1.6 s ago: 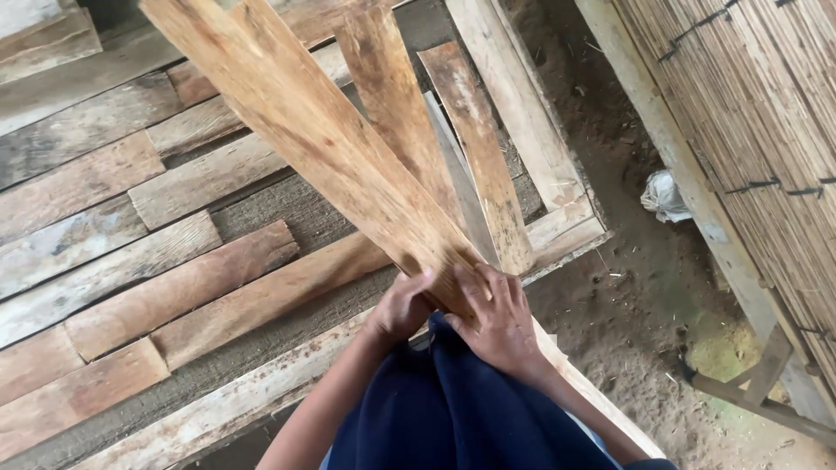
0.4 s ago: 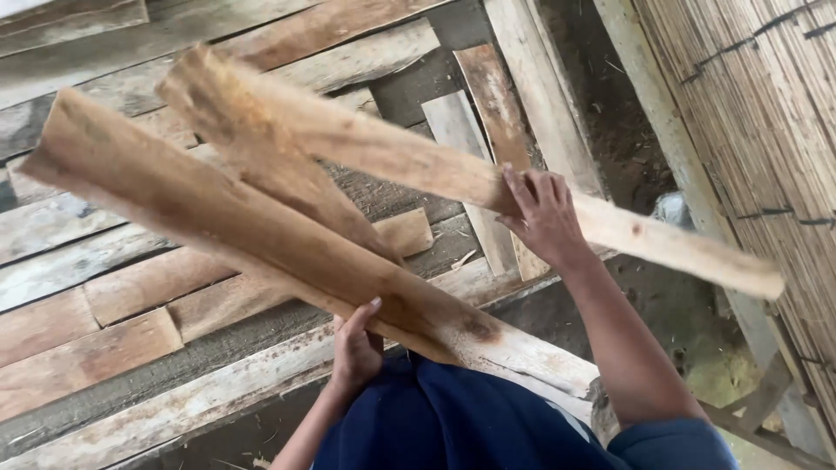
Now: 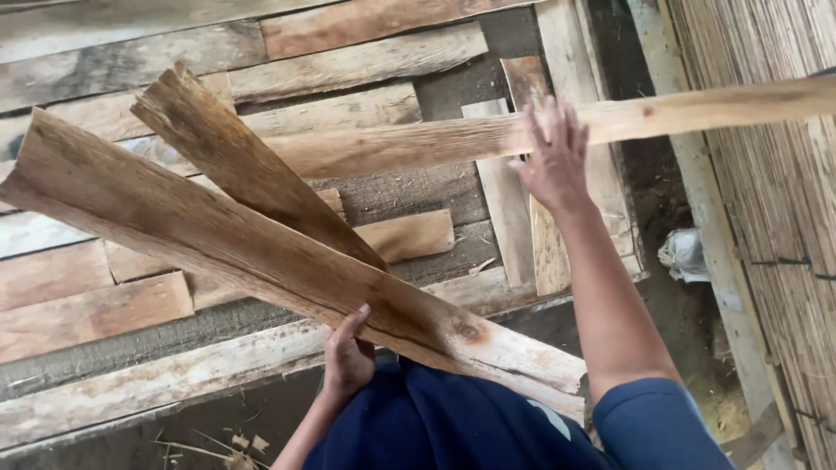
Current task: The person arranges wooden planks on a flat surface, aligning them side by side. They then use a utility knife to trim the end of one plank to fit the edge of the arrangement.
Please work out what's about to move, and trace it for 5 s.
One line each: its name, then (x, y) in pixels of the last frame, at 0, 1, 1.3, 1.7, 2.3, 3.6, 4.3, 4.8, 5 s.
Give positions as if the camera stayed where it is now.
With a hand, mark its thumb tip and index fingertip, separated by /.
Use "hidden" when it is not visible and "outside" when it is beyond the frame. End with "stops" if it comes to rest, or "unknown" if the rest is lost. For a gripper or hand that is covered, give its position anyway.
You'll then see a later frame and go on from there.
long light wooden strip: (542, 129) (503, 153) stops
bundle of brown wooden strips: (300, 268) (350, 225) (370, 234) (383, 220) (344, 242) (349, 241) (328, 235) (219, 288) (175, 309)
short mottled brown wooden strip: (538, 196) (632, 214) (703, 262) (528, 207) (424, 273) (405, 264) (364, 240) (357, 244) (266, 195)
short pale wooden strip: (503, 196) (503, 196) (503, 196) (503, 196) (503, 196) (576, 264) (425, 225) (174, 278) (106, 319)
left hand: (364, 344)/(369, 313) (391, 256)/(387, 238) (397, 259)/(401, 249) (428, 256)/(433, 241) (419, 278)/(408, 267) (388, 282)/(386, 266) (362, 287)/(366, 261) (152, 313)/(161, 305) (67, 346)/(84, 328)
right hand: (514, 168)/(527, 109) (625, 273)/(650, 217) (697, 322)/(726, 252) (576, 328)/(596, 266) (503, 237)/(524, 199) (606, 249)/(591, 216) (488, 259)/(484, 228) (315, 339)/(297, 316) (276, 422)/(260, 409)

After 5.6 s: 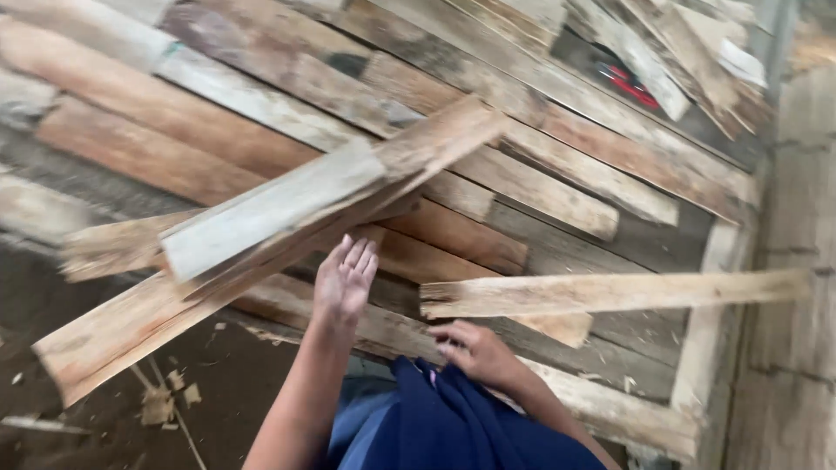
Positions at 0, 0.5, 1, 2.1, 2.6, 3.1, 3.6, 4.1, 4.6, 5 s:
long light wooden strip: (614, 291) (605, 289) (620, 275) (503, 276) (619, 290) (629, 285) (650, 295) (645, 291) (638, 287) (654, 292)
bundle of brown wooden strips: (274, 255) (261, 219) stops
short mottled brown wooden strip: (268, 251) (334, 191) stops
short pale wooden strip: (274, 211) (261, 196) stops
red utility knife: (630, 85) (630, 85) (630, 85) (618, 77) (697, 73) (647, 291) (687, 290) (671, 273) (667, 267) (666, 279)
left hand: (347, 240)/(356, 231) (553, 337)/(549, 326) (617, 323)/(609, 299) (589, 284)/(581, 261) (595, 294)/(626, 255) (571, 292)/(582, 251) (591, 271)/(615, 237) (582, 278)/(598, 238) (589, 271)/(592, 236) (589, 272)/(589, 239)
right hand: (444, 346)/(434, 335) (618, 306)/(613, 266) (666, 298)/(656, 264) (617, 93)/(621, 73) (697, 77)/(697, 69) (638, 307)/(633, 260) (684, 287)/(657, 273) (662, 274)/(650, 270) (654, 272)/(665, 277) (652, 283)/(658, 269)

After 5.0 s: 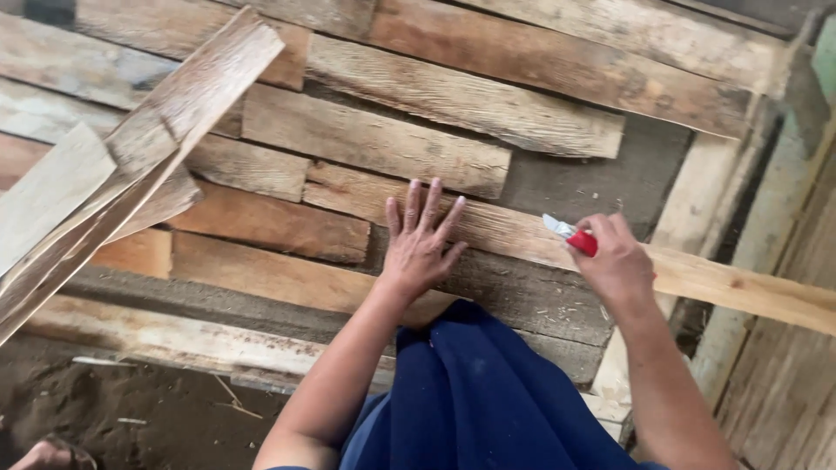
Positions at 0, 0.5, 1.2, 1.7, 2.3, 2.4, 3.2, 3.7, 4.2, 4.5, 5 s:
long light wooden strip: (594, 251) (586, 252) (635, 259) (633, 258) (639, 259) (637, 259) (641, 259) (638, 258) (643, 259) (639, 259) (648, 263)
red utility knife: (588, 244) (582, 278) (599, 284) (716, 295) (725, 296) (727, 295) (731, 309) (717, 334) (723, 294) (740, 301) (714, 319)
left hand: (465, 247)/(464, 202) (466, 248)/(463, 201) (477, 261)/(518, 225) (576, 273)/(589, 240) (584, 287)/(629, 256) (581, 284)/(628, 254) stops
right hand: (567, 251)/(580, 229) (560, 273)/(568, 236) (557, 277)/(562, 230) (642, 274)/(637, 269) (634, 282)/(640, 282) (638, 283)/(641, 279) (646, 302)/(644, 292) (638, 324)/(636, 322) (640, 282)/(642, 276) (653, 286)/(648, 281) (637, 314)/(637, 304)

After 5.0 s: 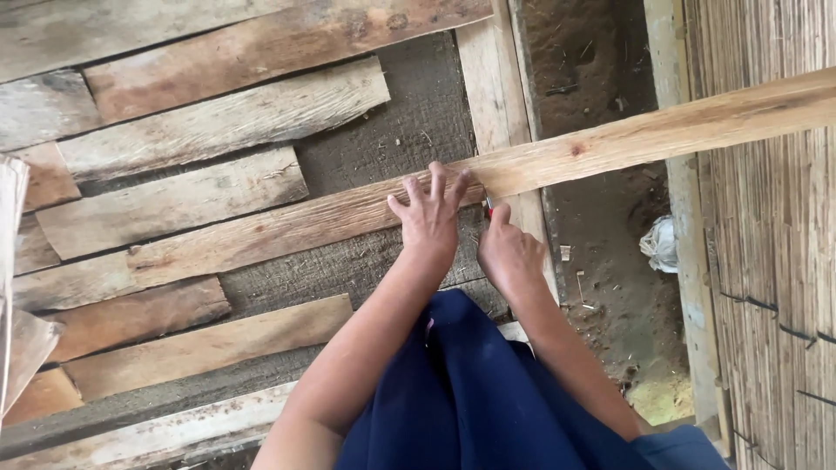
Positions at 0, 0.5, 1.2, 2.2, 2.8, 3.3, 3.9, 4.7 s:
long light wooden strip: (496, 174) (490, 173) (501, 174) (481, 183) (277, 226) stops
red utility knife: (490, 218) (491, 219) (493, 229) (592, 237) (504, 193) (451, 183) (493, 200) (613, 139)
light wooden strip offcut: hidden hidden hidden hidden (556, 122) (477, 114) (452, 120) (452, 127)
left hand: (433, 226)/(462, 176) (434, 227)/(462, 176) (443, 221)/(462, 177) (447, 218)/(457, 177) (364, 226)/(364, 202) (353, 190)/(344, 156) (345, 192)/(343, 158) (374, 189)/(342, 154)
right hand: (492, 231)/(498, 220) (496, 231)/(498, 222) (498, 241)/(501, 231) (579, 195)/(572, 217) (503, 140)/(511, 146) (443, 135)/(450, 140) (475, 168)/(477, 163) (600, 107)/(640, 90)

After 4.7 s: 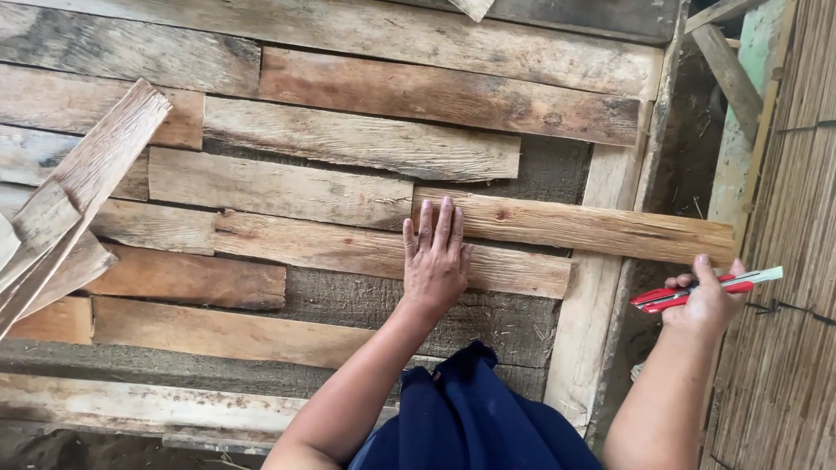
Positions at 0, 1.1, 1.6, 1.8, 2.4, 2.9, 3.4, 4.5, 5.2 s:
red utility knife: (699, 290) (631, 279) (588, 264) (587, 263) (587, 291) (600, 283) (590, 265) (592, 313) (767, 281)
light wooden strip offcut: (572, 227) (570, 221) (566, 220) (565, 223) (566, 221) (570, 223) (568, 223) (571, 222) (591, 223)
left hand: (472, 249)/(459, 207) (565, 238)/(566, 197) (572, 238)/(570, 196) (573, 238)/(570, 196) (572, 239)/(569, 192) (573, 239)/(570, 193) (573, 241)/(570, 195) (572, 239)/(575, 197) (572, 236)/(584, 198)
right hand: (699, 259)/(737, 258) (636, 248)/(651, 240) (579, 233)/(588, 238) (576, 231)/(586, 237) (578, 255)/(583, 261) (588, 250)/(595, 257) (581, 233)/(591, 237) (584, 279)/(579, 284) (769, 241)/(773, 249)

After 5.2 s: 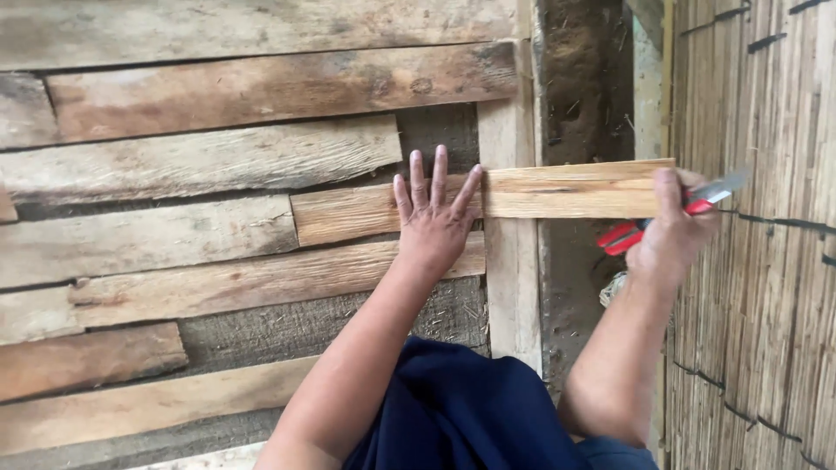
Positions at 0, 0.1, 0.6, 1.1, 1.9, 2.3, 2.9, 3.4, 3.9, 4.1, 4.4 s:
red utility knife: (669, 215) (670, 232) (688, 210) (596, 142) (582, 136) (580, 138) (597, 141) (552, 204) (498, 182) stops
light wooden strip offcut: (483, 196) (468, 205) (370, 222) (348, 167) stops
short light wooden offcut: hidden hidden (609, 170) (499, 135) (486, 131) (482, 131) stops
left hand: (476, 209)/(478, 165) (476, 211)/(475, 166) (475, 212)/(460, 162) (393, 188)/(391, 138) (408, 175)/(415, 135) (411, 173)/(416, 137) (412, 164)/(414, 131) (475, 168)/(465, 117) (469, 154)/(468, 110) stops
right hand: (664, 172)/(669, 180) (644, 188)/(647, 189) (705, 162)/(706, 168) (573, 99)/(582, 105) (555, 101)/(565, 106) (551, 101)/(561, 106) (575, 114)/(586, 107) (551, 164)/(551, 170) (483, 149)/(498, 151) (480, 148)/(495, 150) (480, 140)/(492, 142)

